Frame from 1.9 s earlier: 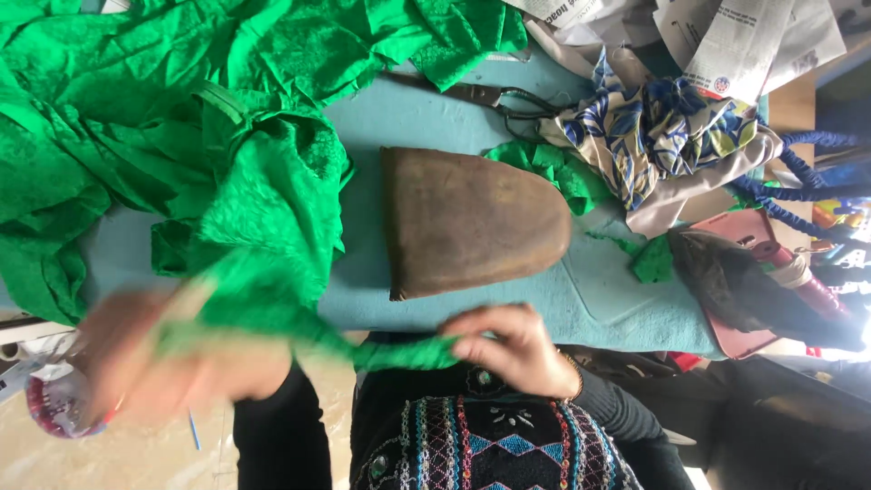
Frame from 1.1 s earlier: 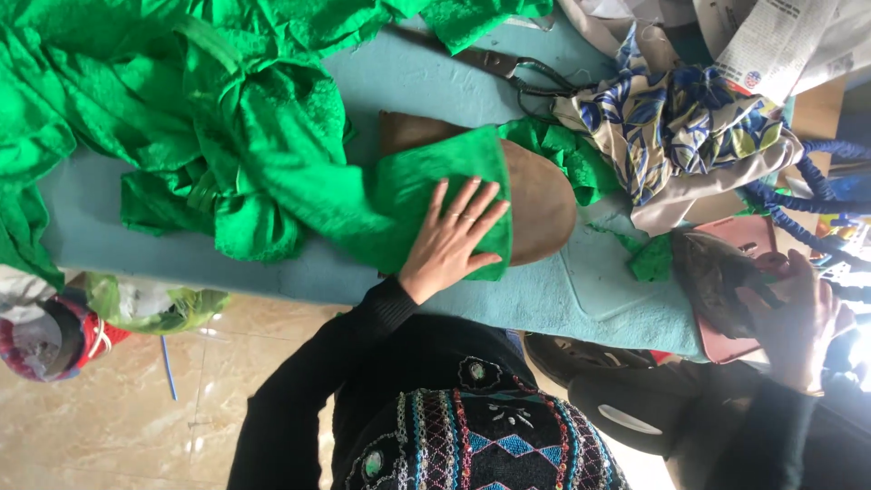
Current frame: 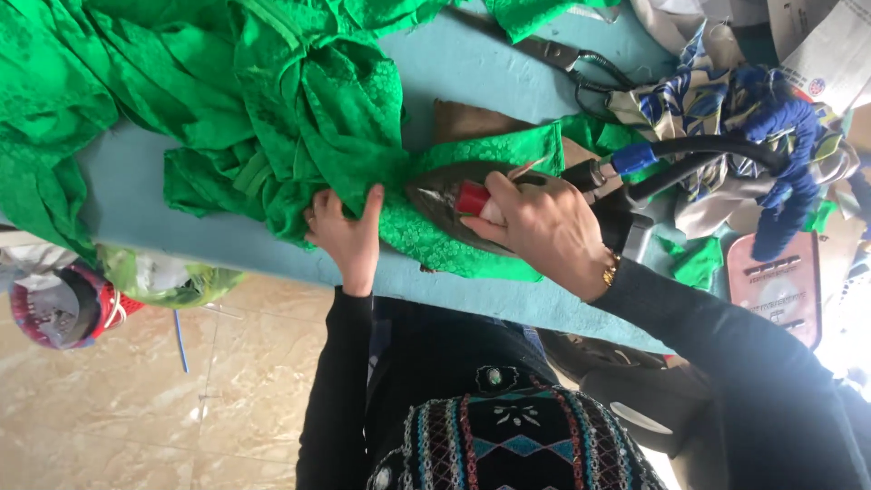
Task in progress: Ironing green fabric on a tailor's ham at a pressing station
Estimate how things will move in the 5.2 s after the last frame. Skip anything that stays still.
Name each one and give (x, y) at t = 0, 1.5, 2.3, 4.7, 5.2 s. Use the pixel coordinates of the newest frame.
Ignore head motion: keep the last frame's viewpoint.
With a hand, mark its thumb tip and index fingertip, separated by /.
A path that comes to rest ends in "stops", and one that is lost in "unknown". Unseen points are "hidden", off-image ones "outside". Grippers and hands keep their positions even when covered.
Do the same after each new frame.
green patterned garment: (306, 122) (312, 123) (314, 116) (317, 39) (233, 44)
steam iron with red handle: (504, 207) (536, 220) (652, 245) hidden (786, 309)
left hand: (380, 187)/(354, 194) (354, 203)/(342, 223) (347, 203)/(337, 219) (194, 178)/(145, 161) (365, 282)/(370, 271)
right hand: (468, 220)/(502, 196) (498, 232)/(529, 207) (630, 247)/(663, 226) outside (399, 281)/(404, 273)

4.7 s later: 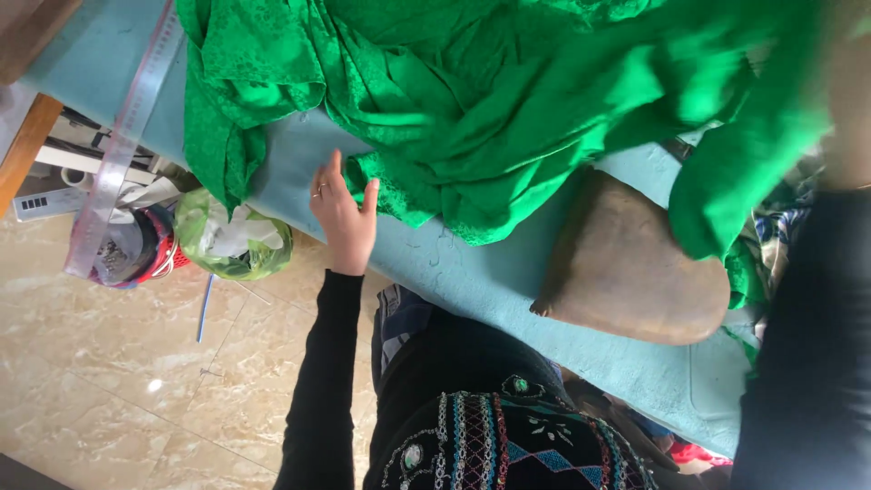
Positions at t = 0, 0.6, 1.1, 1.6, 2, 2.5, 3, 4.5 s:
green patterned garment: (504, 95) (508, 97) (542, 121) (591, 104) (532, 152) (477, 147) (486, 141) (510, 149)
left hand: (377, 181)/(345, 156) (571, 320)/(567, 311) (580, 153)/(598, 136) unknown
right hand: (783, 14)/(806, 28) (547, 322)/(556, 317) (851, 479)/(860, 469) outside (765, 368)/(771, 347) (727, 252)/(737, 252) (728, 396)/(725, 388) (696, 416)/(682, 405)

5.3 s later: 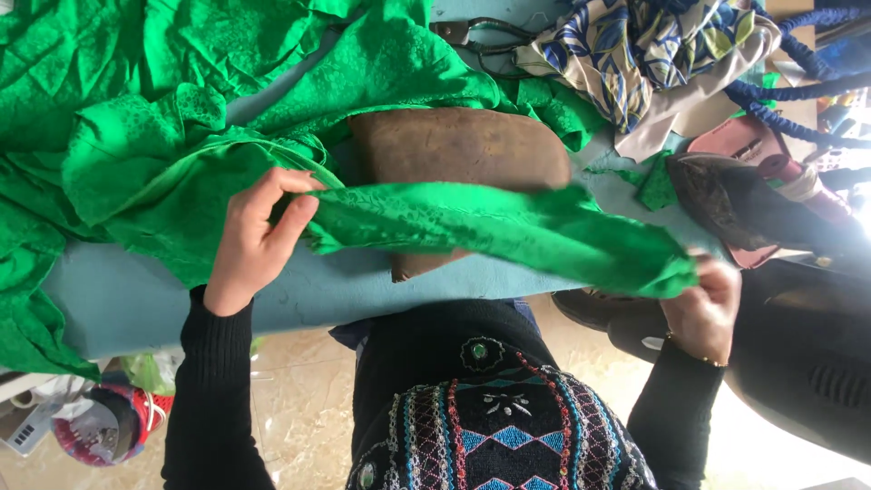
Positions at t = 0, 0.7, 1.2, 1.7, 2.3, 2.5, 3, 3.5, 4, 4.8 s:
green patterned garment: (218, 177) (233, 170) (227, 197) (241, 180) (250, 198) (244, 197) (242, 195) (268, 200) (372, 70) (265, 182)
left hand: (317, 198)/(316, 201) (327, 236)/(317, 234) (370, 218)/(362, 206) (389, 150)/(382, 129) (492, 295)/(496, 243) (486, 285)/(482, 254) (445, 260)/(408, 211) (523, 247)/(514, 202) (527, 242)/(514, 202) (510, 244)/(507, 208)
right hand: (667, 278)/(670, 275) (593, 254)/(601, 258) (674, 194)/(669, 197) (609, 134)/(616, 140) (496, 174)/(478, 159) (476, 178)/(470, 156) (418, 138)/(428, 125) (610, 192)/(602, 205) (592, 183)/(589, 193) (566, 175)/(568, 183)

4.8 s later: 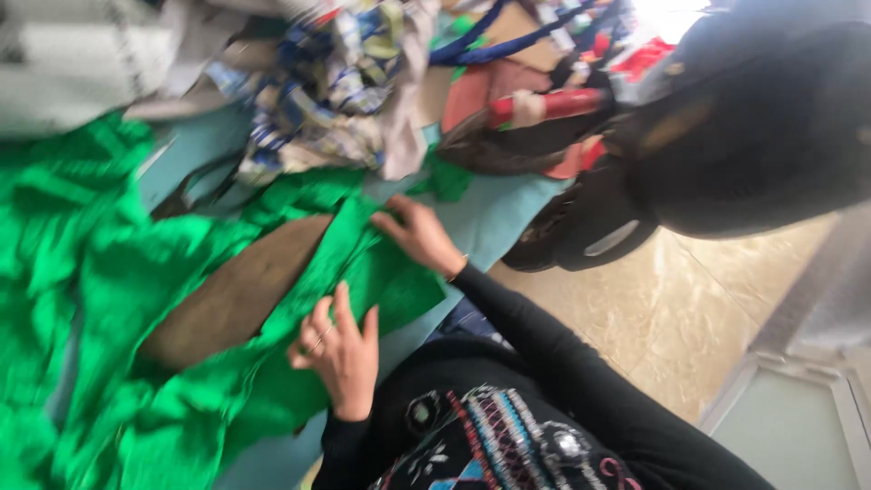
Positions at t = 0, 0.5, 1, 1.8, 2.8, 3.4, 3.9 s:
green patterned garment: (136, 422) (135, 456) (128, 456) (129, 452) (129, 452) (129, 452) (119, 457)
steam iron with red handle: (524, 133) (524, 133) (524, 133) (523, 132) (395, 275) (388, 280) (392, 272)
left hand: (373, 308)/(341, 289) (378, 298)/(335, 279) (383, 301)/(343, 279) (384, 299)/(341, 281) (354, 326)/(311, 315) (310, 365)/(279, 356) (306, 371)/(275, 359)
right hand: (373, 218)/(384, 219) (388, 211)/(389, 187) (365, 275)/(356, 261) (537, 126)/(550, 99) (396, 294)/(402, 256) (390, 296)/(397, 254) (397, 291)/(397, 247)

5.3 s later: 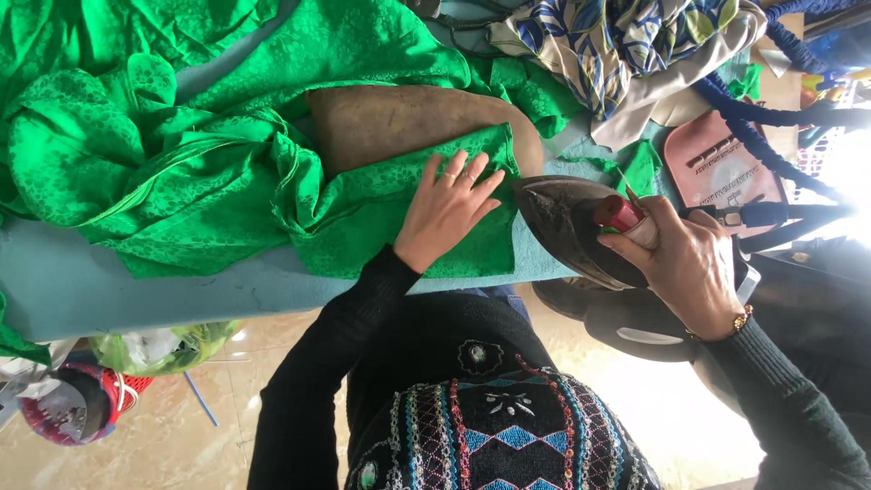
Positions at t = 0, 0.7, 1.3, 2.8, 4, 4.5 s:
steam iron with red handle: (612, 234) (592, 207) (532, 211) (541, 209) (506, 220) (545, 231)
left hand: (496, 202)/(499, 172) (395, 196)/(403, 158) (381, 202)/(380, 165) (419, 246)/(411, 217) (349, 199)/(306, 169) (354, 204)/(323, 180)
right hand: (604, 242)/(641, 212) (581, 222)/(609, 181) (516, 234)/(548, 203) (533, 234)/(563, 199) (492, 258)/(523, 226) (537, 260)/(570, 226)

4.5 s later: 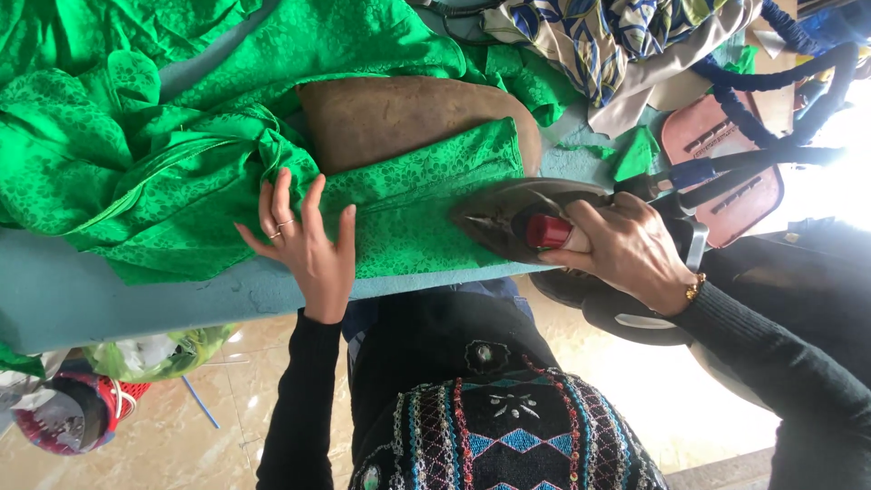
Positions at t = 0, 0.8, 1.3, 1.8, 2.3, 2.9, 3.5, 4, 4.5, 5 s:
green patterned garment: (191, 170) (191, 170) (191, 170) (191, 170) (191, 170) (145, 203) (150, 181) (153, 159) (218, 134) (227, 134)
steam iron with red handle: (551, 225) (519, 204) (525, 222) (686, 210) (732, 181) (726, 187) stops
left hand: (353, 204)/(322, 181) (343, 208)/(319, 184) (362, 215)/(340, 191) (449, 234)/(435, 192) (455, 226)/(439, 184) (331, 176)/(332, 157) (333, 187)/(325, 180) (317, 181)/(307, 178) (395, 85)/(391, 59) (458, 246)/(444, 188)
right hand: (543, 254)/(575, 219) (501, 236)/(531, 199) (512, 273)/(533, 235) (703, 190)/(693, 189) (748, 147)/(775, 112) (440, 174)/(445, 160) (598, 217)/(607, 215) (586, 221)/(586, 227) (568, 147)/(573, 139) (412, 74)/(427, 72)

